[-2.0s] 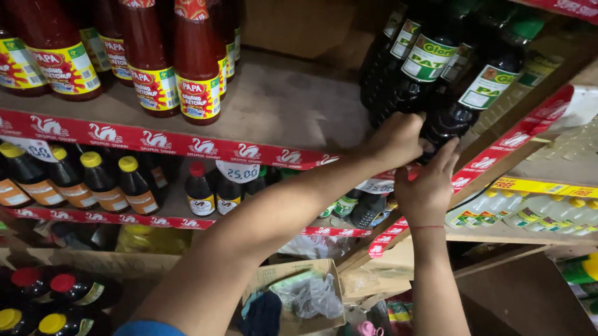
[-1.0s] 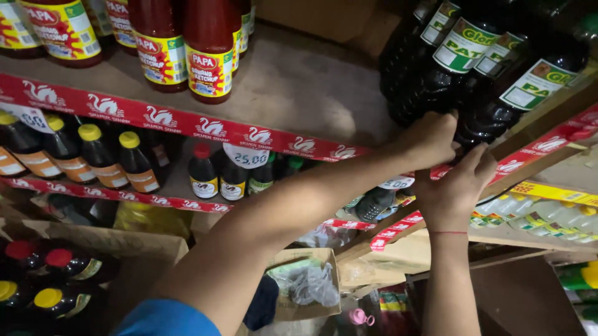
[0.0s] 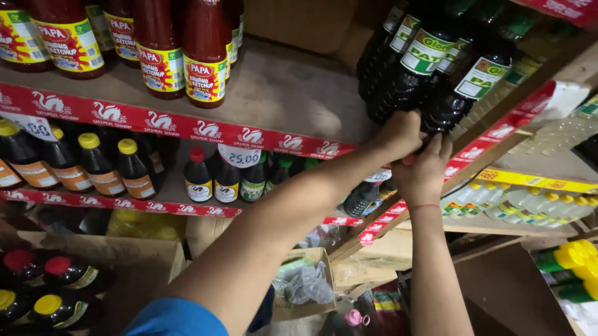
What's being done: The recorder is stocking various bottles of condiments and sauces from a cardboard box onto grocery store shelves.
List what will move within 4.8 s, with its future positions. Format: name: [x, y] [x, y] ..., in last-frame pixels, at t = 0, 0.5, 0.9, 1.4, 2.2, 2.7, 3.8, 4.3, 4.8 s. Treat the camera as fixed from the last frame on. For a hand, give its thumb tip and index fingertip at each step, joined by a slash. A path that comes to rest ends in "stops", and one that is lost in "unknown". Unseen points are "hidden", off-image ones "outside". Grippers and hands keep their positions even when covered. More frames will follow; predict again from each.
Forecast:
dark sauce bottle with green cap: hidden outside outside outside outside outside outside [86, 316] [125, 294]
dark sauce bottle with green cap: hidden outside outside outside outside outside [47, 333] outside [116, 324]
left hand: [426, 136]/[419, 123] [385, 113]/[378, 107] [377, 114]/[374, 109] [377, 109]/[373, 105] [181, 256]/[177, 242] [12, 335]/[12, 316] outside/[55, 309] outside/[56, 321] [116, 327]/[126, 305]
right hand: [398, 150]/[432, 132] [380, 143]/[391, 123] [373, 142]/[387, 112] [366, 143]/[383, 111] [307, 243]/[307, 224] [103, 335]/[98, 309] outside/[42, 319] [89, 313]/[99, 291] [139, 286]/[151, 265]

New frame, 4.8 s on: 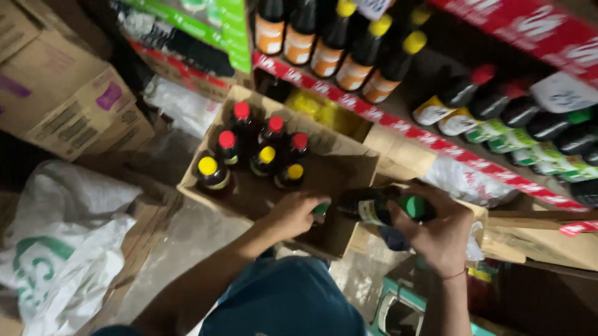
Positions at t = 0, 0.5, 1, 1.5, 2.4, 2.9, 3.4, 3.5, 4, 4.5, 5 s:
dark sauce bottle with green cap: [378, 207] [408, 214] [416, 216] [451, 234] [472, 230] [507, 277] [493, 266] [493, 261] [487, 246] [534, 257] [522, 261]
left hand: [317, 215]/[328, 202] [326, 235]/[327, 192] [386, 254]/[383, 178] [415, 254]/[413, 201] [467, 306]/[458, 228] [541, 275]/[533, 217] [551, 197]/[544, 229] [535, 177]/[539, 208] [482, 160]/[483, 181] [526, 173]/[522, 204] [563, 184]/[583, 236]
right hand: [394, 206]/[406, 192] [420, 207]/[431, 194] [439, 216]/[455, 196] [533, 214]/[515, 212] [469, 281]/[442, 234] [452, 298]/[450, 267] [454, 300]/[472, 260] [459, 307]/[475, 260] [465, 295]/[515, 264] [506, 280]/[577, 278] [464, 292]/[499, 262]

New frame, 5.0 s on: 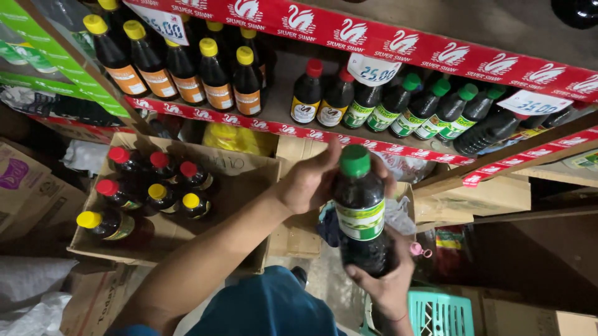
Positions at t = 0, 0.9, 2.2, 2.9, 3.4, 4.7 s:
dark sauce bottle with green cap: [362, 219] [398, 168] outside outside outside outside
left hand: [333, 142]/[376, 182] [374, 210]/[378, 164] outside outside outside outside
right hand: [349, 263]/[379, 226] [399, 220]/[395, 196] outside outside outside [597, 86]/outside

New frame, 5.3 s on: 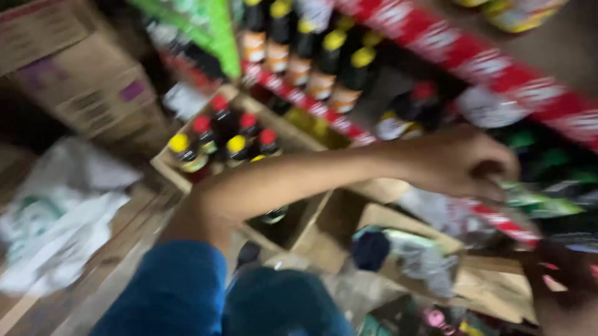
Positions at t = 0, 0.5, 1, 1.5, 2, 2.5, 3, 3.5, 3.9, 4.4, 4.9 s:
dark sauce bottle with green cap: [273, 213] [273, 213] [259, 197] [266, 196] [336, 147] outside outside outside outside outside outside
left hand: [491, 198]/[496, 179] [250, 172]/[254, 163] [233, 193]/[237, 181] [244, 210]/[251, 191] [313, 202]/[332, 154] outside outside outside outside outside outside
right hand: [527, 262]/[542, 257] [292, 212]/[299, 195] [264, 196]/[276, 182] [260, 194]/[274, 186] [366, 120]/[390, 103] outside outside outside outside outside outside

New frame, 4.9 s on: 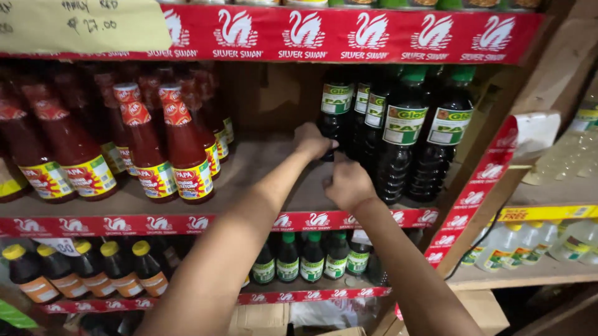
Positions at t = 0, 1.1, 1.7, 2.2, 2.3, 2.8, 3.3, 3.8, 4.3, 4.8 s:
dark sauce bottle with green cap: [335, 110] [339, 97] [334, 104] [334, 104] [334, 104] hidden hidden hidden hidden hidden
left hand: [336, 145]/[319, 137] [340, 128]/[326, 116] [318, 152]/[316, 144] [223, 242]/[229, 214] [187, 271]/[193, 236] outside outside outside outside outside
right hand: [326, 180]/[339, 157] [325, 184]/[331, 176] [323, 181]/[330, 174] [285, 209]/[293, 187] [254, 233]/[263, 205] outside outside outside outside outside

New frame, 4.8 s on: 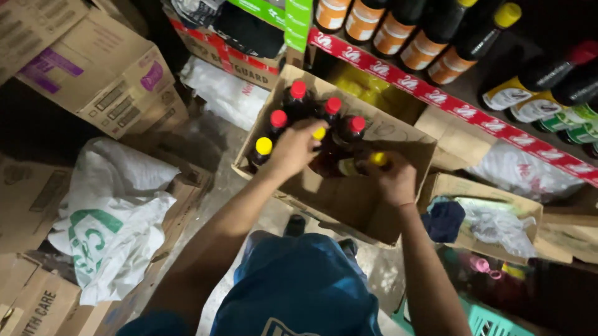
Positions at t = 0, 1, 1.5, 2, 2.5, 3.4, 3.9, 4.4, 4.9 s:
amber sauce bottle with yellow cap: [357, 165] [371, 175] [375, 179] [372, 181] [376, 182] [467, 208] [543, 168] outside hidden
amber sauce bottle with yellow cap: [315, 140] [314, 138] [326, 158] [338, 165] [340, 166] [334, 174] [334, 174] [334, 174] hidden
left hand: [315, 149]/[327, 126] [320, 142]/[320, 123] [329, 161]/[335, 141] [347, 174]/[346, 148] [344, 169]/[339, 138] [411, 231]/[437, 199] [498, 208]/[488, 166] outside outside
right hand: [369, 165]/[378, 156] [372, 169]/[385, 158] [379, 175]/[395, 163] [376, 180]/[395, 161] [380, 176]/[393, 164] [530, 117]/[516, 129] [485, 211]/[522, 184] outside outside

